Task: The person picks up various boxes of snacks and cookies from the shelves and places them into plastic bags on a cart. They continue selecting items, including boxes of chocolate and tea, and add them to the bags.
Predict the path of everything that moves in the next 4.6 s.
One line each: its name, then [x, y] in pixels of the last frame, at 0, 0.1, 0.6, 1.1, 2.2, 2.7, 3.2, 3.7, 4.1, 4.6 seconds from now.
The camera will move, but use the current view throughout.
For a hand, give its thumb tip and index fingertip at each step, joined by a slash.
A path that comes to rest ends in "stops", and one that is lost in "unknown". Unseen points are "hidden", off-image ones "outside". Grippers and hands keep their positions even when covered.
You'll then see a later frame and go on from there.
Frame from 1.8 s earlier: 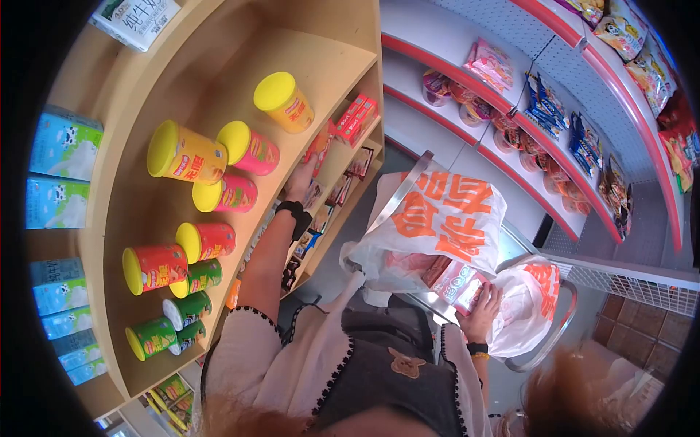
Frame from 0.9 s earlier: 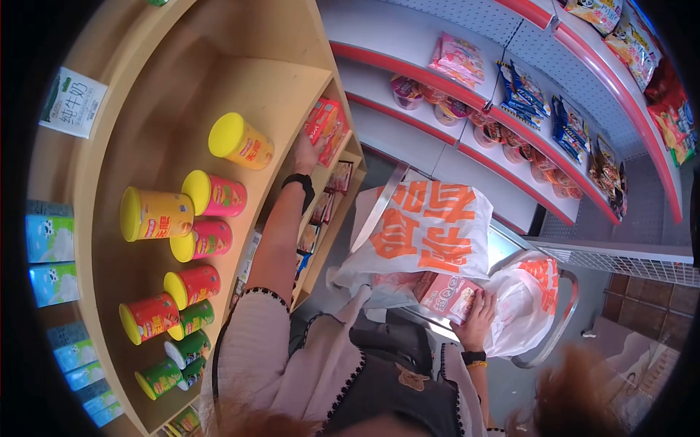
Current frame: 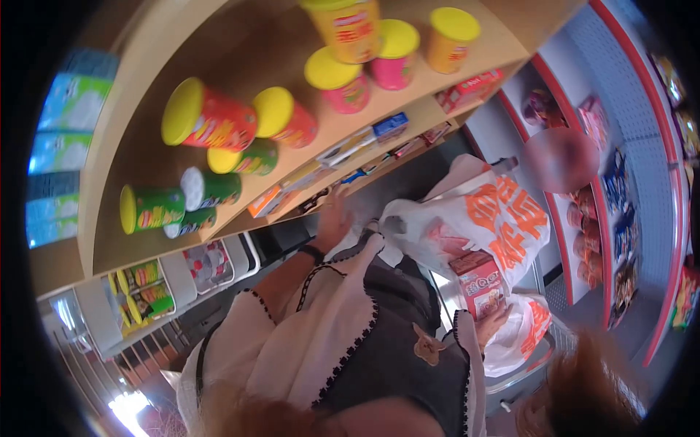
pink wafer roll box with blue end: [390, 128] [390, 128] [390, 128] [395, 137] [439, 150] [435, 131] [444, 137] [519, 312] [487, 358] [479, 379]
left hand: [352, 213]/[350, 191] [327, 217]/[323, 198] [254, 217]/[265, 215] [276, 215]/[278, 204] [309, 179]/[306, 169] [322, 173]/[324, 167] [324, 147]/[333, 150] [321, 178]/[328, 183] [436, 293]/[460, 281] [468, 309]/[511, 303]
right hand: [467, 311]/[507, 299] [468, 312]/[507, 298] [405, 149]/[404, 116] [420, 139]/[416, 127] [438, 157]/[457, 165] [426, 127]/[442, 139] [442, 134]/[457, 144] [522, 329]/[526, 329] [490, 366]/[494, 372] [482, 389]/[482, 392]

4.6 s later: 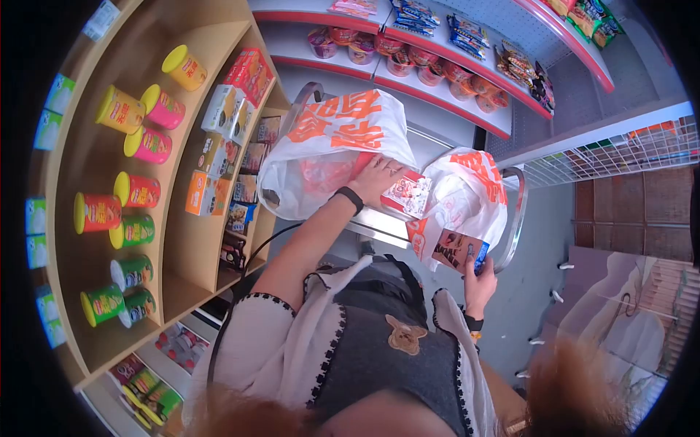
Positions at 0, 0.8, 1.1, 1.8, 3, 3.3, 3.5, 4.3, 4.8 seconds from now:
red and white cake box: [398, 189] [361, 186] [338, 214] [195, 251] [185, 277] [180, 268] stops
pink wafer roll box with blue end: [460, 252] [452, 229] [448, 223] [318, 216] [257, 225] [284, 235] [318, 235] [274, 227] [269, 194]
orange and white snack box: [206, 194] [206, 194] [206, 194] [206, 194] [206, 194] [201, 187] [208, 181] [198, 220] [191, 220]
brown and yellow snack box: [217, 155] [217, 155] [217, 155] [217, 155] [217, 155] [217, 155] [210, 153] [201, 185] [200, 184]
left hand: [382, 209]/[407, 167] [362, 217]/[365, 175] [338, 250]/[320, 205] [200, 275]/[177, 258] [208, 254]/[178, 242] [205, 202]/[182, 192] [217, 174]/[191, 162] [206, 204]/[187, 189] [203, 199]/[196, 191]
right hand: [472, 257]/[480, 261] [463, 234]/[472, 229] [461, 223]/[470, 216] [335, 215]/[347, 201] [274, 217]/[279, 207] [302, 232]/[307, 222] [335, 239]/[341, 231] [286, 232]/[295, 224] [288, 190]/[295, 184]

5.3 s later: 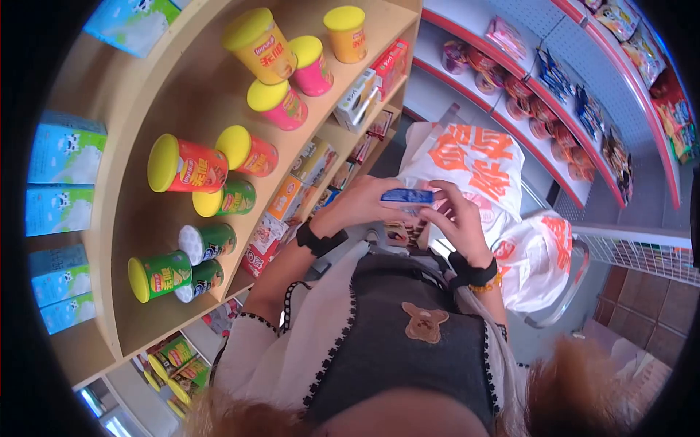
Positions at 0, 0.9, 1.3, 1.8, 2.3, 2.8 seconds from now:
pink wafer roll box with blue end: [406, 211] [340, 125] [341, 124] [343, 132] [342, 129] [335, 131]
left hand: [404, 217]/[402, 188] [340, 126]/[320, 114] [339, 126]/[326, 116] [339, 136]/[326, 130] [343, 137]/[323, 121] [301, 215]/[285, 197]
right hand: [426, 211]/[433, 187] [482, 225]/[483, 221] [481, 228]/[482, 223] [482, 235]/[483, 230] [477, 230]/[479, 225] [452, 234]/[455, 227]

